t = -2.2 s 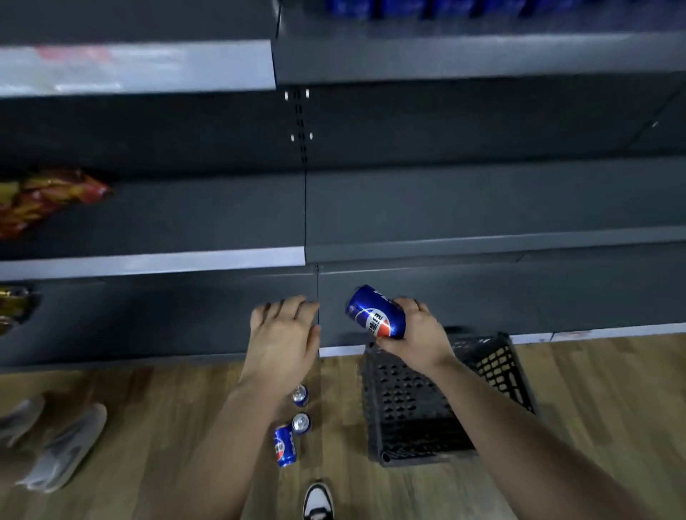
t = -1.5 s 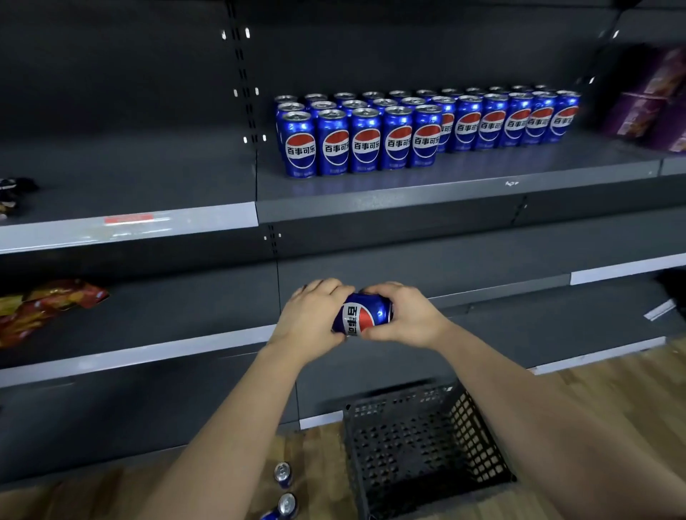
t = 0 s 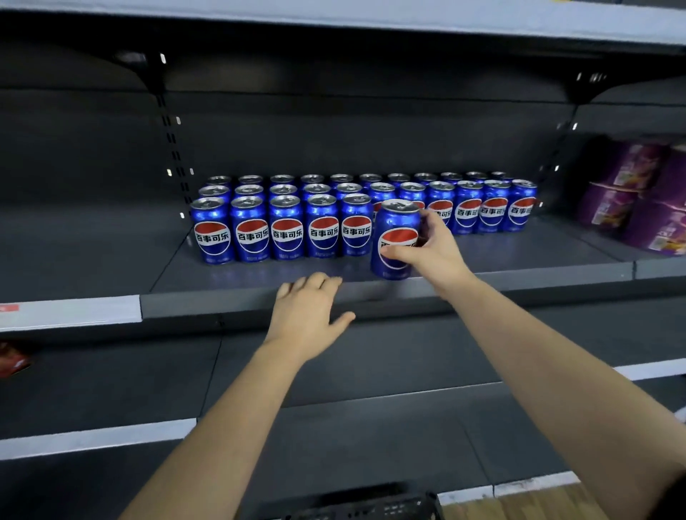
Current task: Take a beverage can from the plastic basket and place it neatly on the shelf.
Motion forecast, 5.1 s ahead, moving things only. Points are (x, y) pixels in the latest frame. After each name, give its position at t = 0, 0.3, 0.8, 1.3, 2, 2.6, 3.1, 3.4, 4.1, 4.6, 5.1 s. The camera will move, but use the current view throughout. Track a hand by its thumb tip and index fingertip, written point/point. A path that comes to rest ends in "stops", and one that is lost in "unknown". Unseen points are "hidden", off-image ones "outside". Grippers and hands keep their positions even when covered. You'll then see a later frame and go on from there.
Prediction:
blue Pepsi can: (396, 239) (403, 233) (393, 236) (390, 223) stops
left hand: (353, 306)/(340, 268) (334, 306)/(322, 274) (328, 299)/(317, 273) (312, 301)/(302, 275) (279, 326)/(275, 298) (138, 434)/(149, 402) outside outside outside outside outside
right hand: (382, 255)/(404, 220) (392, 245)/(411, 213) (380, 256)/(404, 221) (379, 242)/(402, 223) (340, 255)/(366, 231) (218, 397)/(233, 370) outside/(209, 519) outside outside outside outside

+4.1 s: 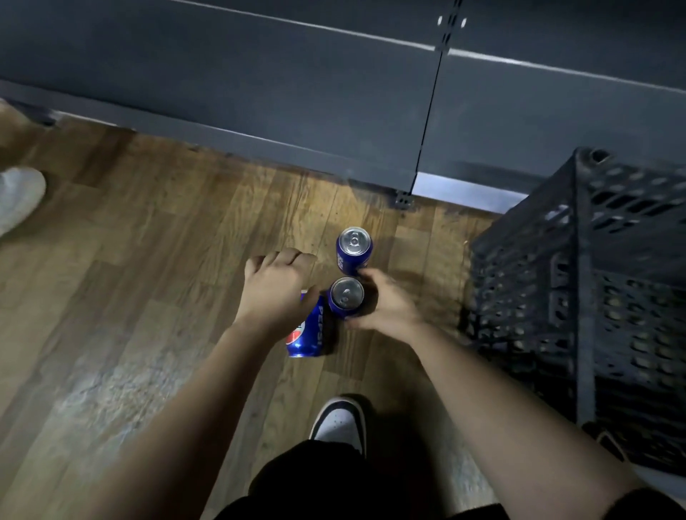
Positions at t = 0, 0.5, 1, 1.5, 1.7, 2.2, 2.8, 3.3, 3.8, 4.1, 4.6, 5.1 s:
blue Pepsi can: (346, 297) (347, 296) (377, 244) hidden hidden hidden hidden hidden hidden hidden hidden hidden
left hand: (314, 284)/(312, 256) (309, 290)/(308, 264) (298, 227)/(314, 186) unknown
right hand: (346, 328)/(359, 273) (339, 327)/(347, 279) (364, 292)/(379, 224) unknown

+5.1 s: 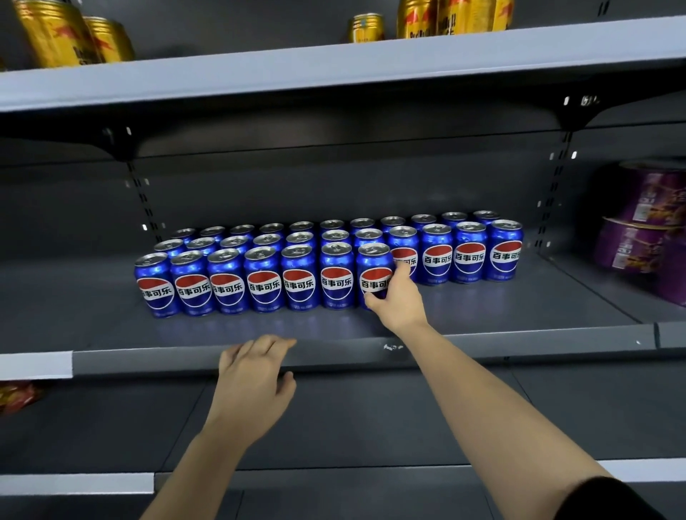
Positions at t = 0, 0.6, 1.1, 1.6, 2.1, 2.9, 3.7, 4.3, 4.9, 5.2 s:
left hand: (287, 381)/(292, 349) (278, 381)/(281, 348) (228, 452)/(229, 413) outside outside outside outside outside outside outside
right hand: (367, 297)/(390, 267) (368, 289)/(396, 260) (311, 368)/(325, 328) outside/(210, 482) outside outside outside outside outside outside

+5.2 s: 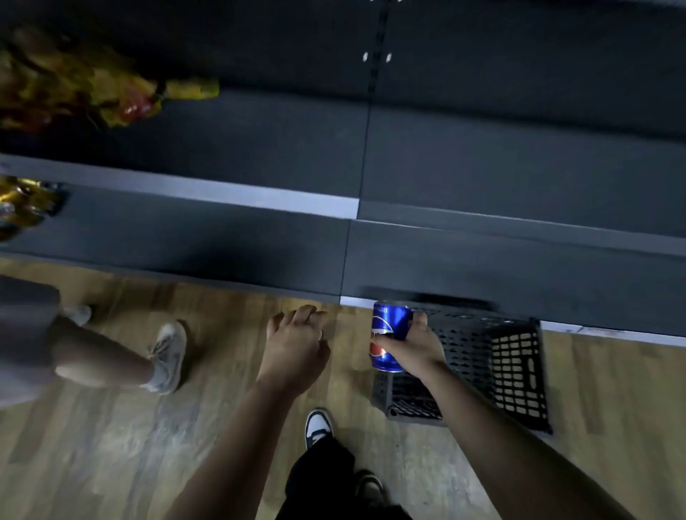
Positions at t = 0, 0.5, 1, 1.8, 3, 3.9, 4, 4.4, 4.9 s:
blue Pepsi can: (389, 337) (462, 317) (586, 281) outside outside outside outside outside outside
left hand: (324, 336)/(325, 311) (419, 298)/(432, 261) (540, 251)/(569, 204) outside outside outside outside outside outside
right hand: (375, 336)/(405, 325) (437, 322)/(466, 302) (550, 287)/(562, 255) outside outside outside outside outside outside

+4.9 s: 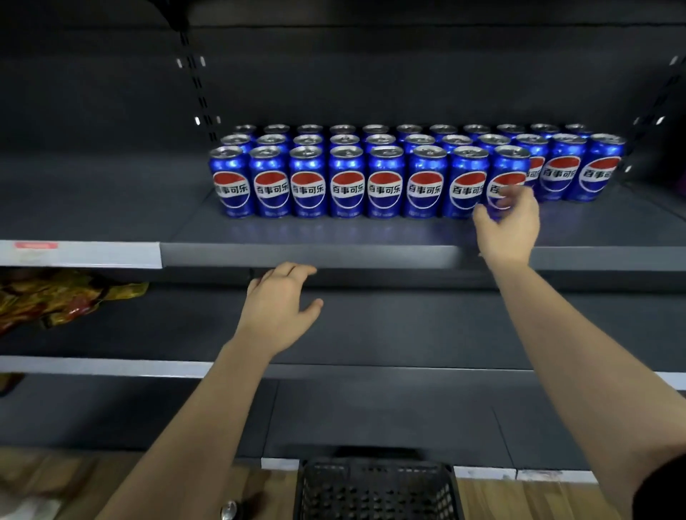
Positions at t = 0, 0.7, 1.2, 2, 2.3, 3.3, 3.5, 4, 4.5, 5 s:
blue Pepsi can: (229, 510) (229, 510) (229, 510) (229, 510) (229, 510) (222, 503) (219, 492) (221, 460) (251, 358) (269, 314)
left hand: (320, 299)/(314, 267) (172, 381)/(181, 350) (157, 464)/(161, 429) outside/(187, 501) outside/(192, 508) outside/(183, 491) (176, 517)/(178, 478) (175, 482)/(183, 428) (224, 411)/(227, 339) (257, 345)/(250, 318)
right hand: (480, 208)/(499, 198) (274, 348)/(288, 335) (226, 462)/(244, 435) outside/(242, 501) outside/(246, 505) outside/(225, 493) (200, 511)/(224, 480) (193, 486)/(226, 443) (218, 367)/(258, 342) (249, 314)/(279, 300)

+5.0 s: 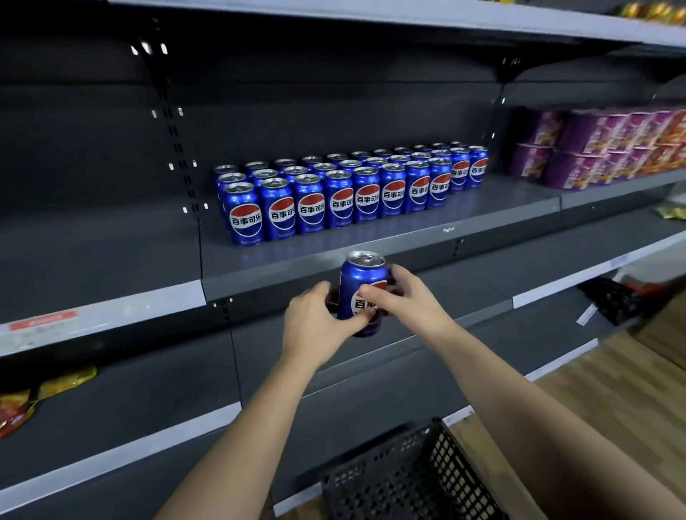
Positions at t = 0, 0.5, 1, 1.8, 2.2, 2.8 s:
blue Pepsi can: (362, 293) (420, 269) (489, 221) (476, 188) (465, 183) (456, 181)
left hand: (372, 313)/(346, 303) (427, 287)/(410, 268) (477, 252)/(450, 224) (460, 229)/(439, 204) stops
right hand: (359, 293)/(367, 281) (421, 282)/(422, 255) (494, 228)/(489, 210) (476, 190)/(481, 171) (467, 188)/(470, 171) (458, 186)/(461, 168)

